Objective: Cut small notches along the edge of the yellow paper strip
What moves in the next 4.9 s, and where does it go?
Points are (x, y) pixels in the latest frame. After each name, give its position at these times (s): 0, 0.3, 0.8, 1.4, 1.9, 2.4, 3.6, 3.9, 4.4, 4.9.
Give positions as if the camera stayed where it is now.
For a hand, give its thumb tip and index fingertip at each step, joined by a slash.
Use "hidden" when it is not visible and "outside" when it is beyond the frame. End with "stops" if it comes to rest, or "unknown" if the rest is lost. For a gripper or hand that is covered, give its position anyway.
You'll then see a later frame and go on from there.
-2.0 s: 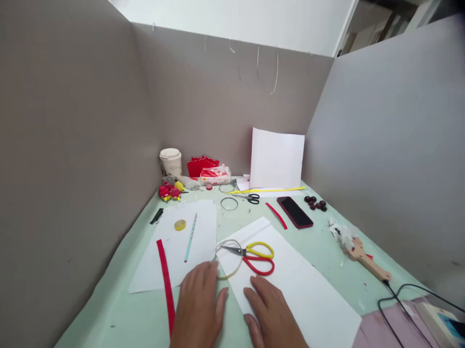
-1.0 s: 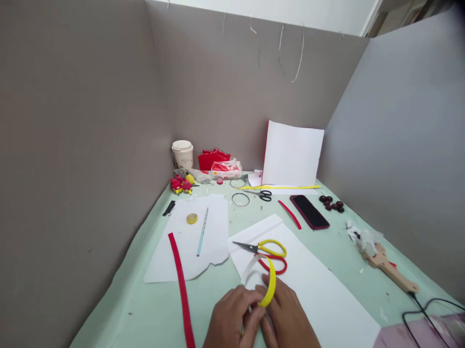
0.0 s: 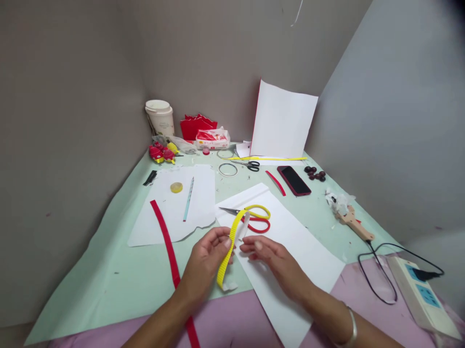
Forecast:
yellow paper strip: (232, 235) (250, 249) (257, 242) (246, 212) (238, 208) (231, 202) (225, 202) (222, 202) (221, 201) (218, 200)
left hand: (232, 239)/(232, 233) (247, 256)/(248, 253) (253, 271)/(254, 274) (219, 238)/(221, 231) (204, 225)/(203, 218) (188, 214)/(183, 210) (178, 213)/(175, 209) (176, 213)/(173, 207) (173, 212)/(170, 206) (167, 211)/(165, 205)
right hand: (253, 242)/(242, 242) (254, 209)/(245, 214) (264, 189)/(257, 193) (270, 182)/(266, 183) (273, 183)/(271, 186) (271, 185)/(271, 188) (279, 183)/(273, 185) stops

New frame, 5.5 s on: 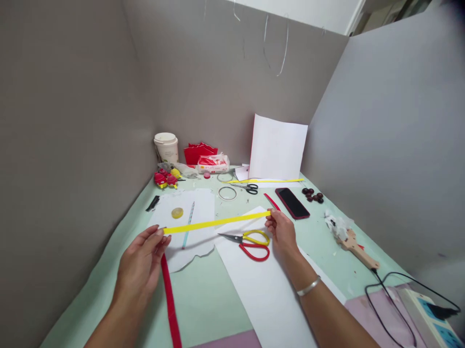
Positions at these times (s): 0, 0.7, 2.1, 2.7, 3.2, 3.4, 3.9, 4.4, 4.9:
yellow paper strip: (217, 223) (227, 245) (223, 249) (218, 250) (214, 246) (213, 243) (211, 243) (208, 244) (205, 243)
scissors with red and yellow handles: (245, 242) (245, 242) (245, 242) (246, 240) (251, 248) (262, 267) (269, 319) (265, 317) (261, 318)
left hand: (163, 233)/(160, 226) (174, 217)/(170, 215) (252, 275)/(251, 287) (241, 273)/(241, 275) (236, 276)/(237, 273) (233, 271)/(234, 271) (232, 268)/(234, 270) (229, 266)/(231, 267) (227, 263)/(229, 266)
right hand: (271, 208)/(268, 211) (279, 275)/(277, 285) (251, 299)/(251, 299) (262, 253)/(252, 243) (264, 261)/(254, 246) (272, 283)/(266, 256) (268, 334)/(261, 307) (268, 331)/(258, 303) (266, 344)/(256, 310)

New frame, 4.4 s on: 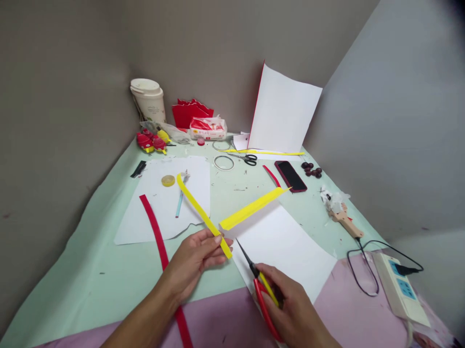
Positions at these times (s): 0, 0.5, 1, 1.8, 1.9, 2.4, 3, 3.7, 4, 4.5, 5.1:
scissors with red and yellow handles: (259, 279) (256, 281) (254, 288) (251, 285) (252, 285) (253, 286) (251, 287) (249, 285) stops
right hand: (260, 289)/(252, 267) (259, 301)/(250, 273) (260, 304)/(250, 276) (256, 298)/(250, 269) (256, 298)/(250, 269) (258, 300)/(252, 270) (257, 304)/(246, 276) (252, 301)/(241, 274) (252, 299)/(242, 269) (251, 297)/(242, 268) (249, 293)/(240, 271)

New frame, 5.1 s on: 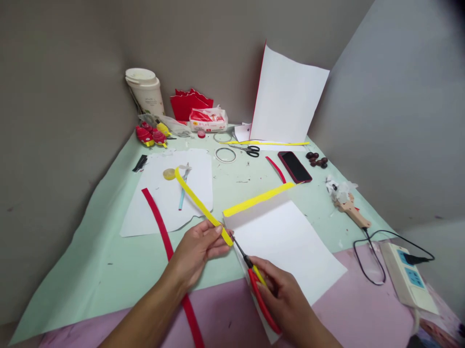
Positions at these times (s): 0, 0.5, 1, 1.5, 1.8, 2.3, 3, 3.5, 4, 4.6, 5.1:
yellow paper strip: (201, 206) (193, 202) (193, 199) (197, 199) (198, 199) (198, 204) (192, 205) (195, 204) (196, 205) (195, 205) (201, 206)
scissors with red and yellow handles: (253, 271) (264, 238) (251, 219) stops
black-handled scissors: (247, 150) (247, 150) (247, 150) (245, 149) (252, 139) (248, 258) (243, 259) (243, 257) (244, 257) stops
white sheet with yellow underside: (282, 250) (279, 248) (269, 236) stops
left hand: (225, 225)/(227, 225) (216, 220)/(219, 221) (218, 221)/(218, 223) (219, 223)/(219, 222) (223, 226)/(221, 222) (223, 225)/(223, 224) (218, 221)/(219, 218) (221, 222)/(221, 221) (223, 223)/(224, 222) (224, 224)/(224, 221) (231, 233)/(228, 223)
right hand: (253, 281)/(243, 260) (273, 249)/(263, 228) (262, 185)/(256, 180) (245, 154)/(245, 149) (250, 146)/(251, 136) (255, 266)/(247, 244) (253, 275)/(242, 253) (254, 277)/(241, 252) (252, 275)/(241, 252) (253, 273)/(242, 252) (255, 275)/(245, 249)

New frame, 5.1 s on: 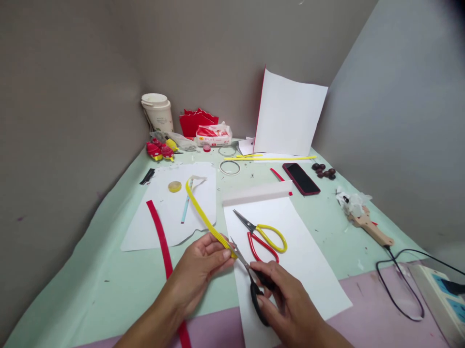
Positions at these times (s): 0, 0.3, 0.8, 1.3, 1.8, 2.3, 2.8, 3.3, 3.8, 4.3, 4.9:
yellow paper strip: (204, 218) (204, 220) (207, 221) (207, 222) (207, 222) (208, 222) (209, 222) (212, 224) stops

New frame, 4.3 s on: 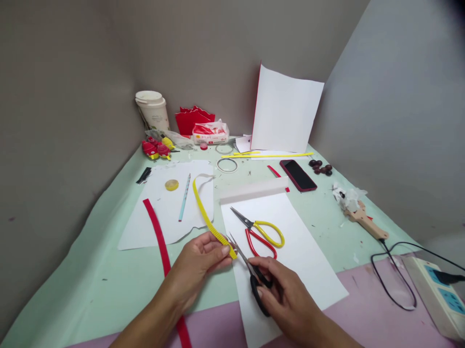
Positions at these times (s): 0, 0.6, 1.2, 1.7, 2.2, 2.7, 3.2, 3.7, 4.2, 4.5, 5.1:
yellow paper strip: (208, 221) (209, 221) (210, 222) (206, 219) (208, 218) (208, 217) (210, 217) (222, 223) (227, 229) (228, 229) (222, 220)
black-handled scissors: (252, 271) (248, 271) (249, 272) (252, 271) (249, 271) (249, 273) (258, 263) (257, 261) (257, 260) (256, 261) (253, 263)
left hand: (233, 246)/(232, 240) (233, 247)/(233, 239) (234, 247)/(234, 239) (229, 240)/(232, 240) (229, 240)/(232, 240) (230, 240)/(232, 239) (229, 238)/(228, 247) (233, 244)/(230, 250) (237, 254)/(234, 253) (235, 257)/(237, 248) (231, 252)/(232, 237)
right hand: (261, 292)/(249, 264) (259, 297)/(248, 266) (258, 294)/(247, 266) (260, 292)/(249, 263) (258, 297)/(247, 266) (257, 295)/(247, 267) (262, 278)/(252, 254) (261, 274)/(253, 253) (261, 272)/(251, 252) (260, 273)/(251, 253) (258, 277)/(249, 255)

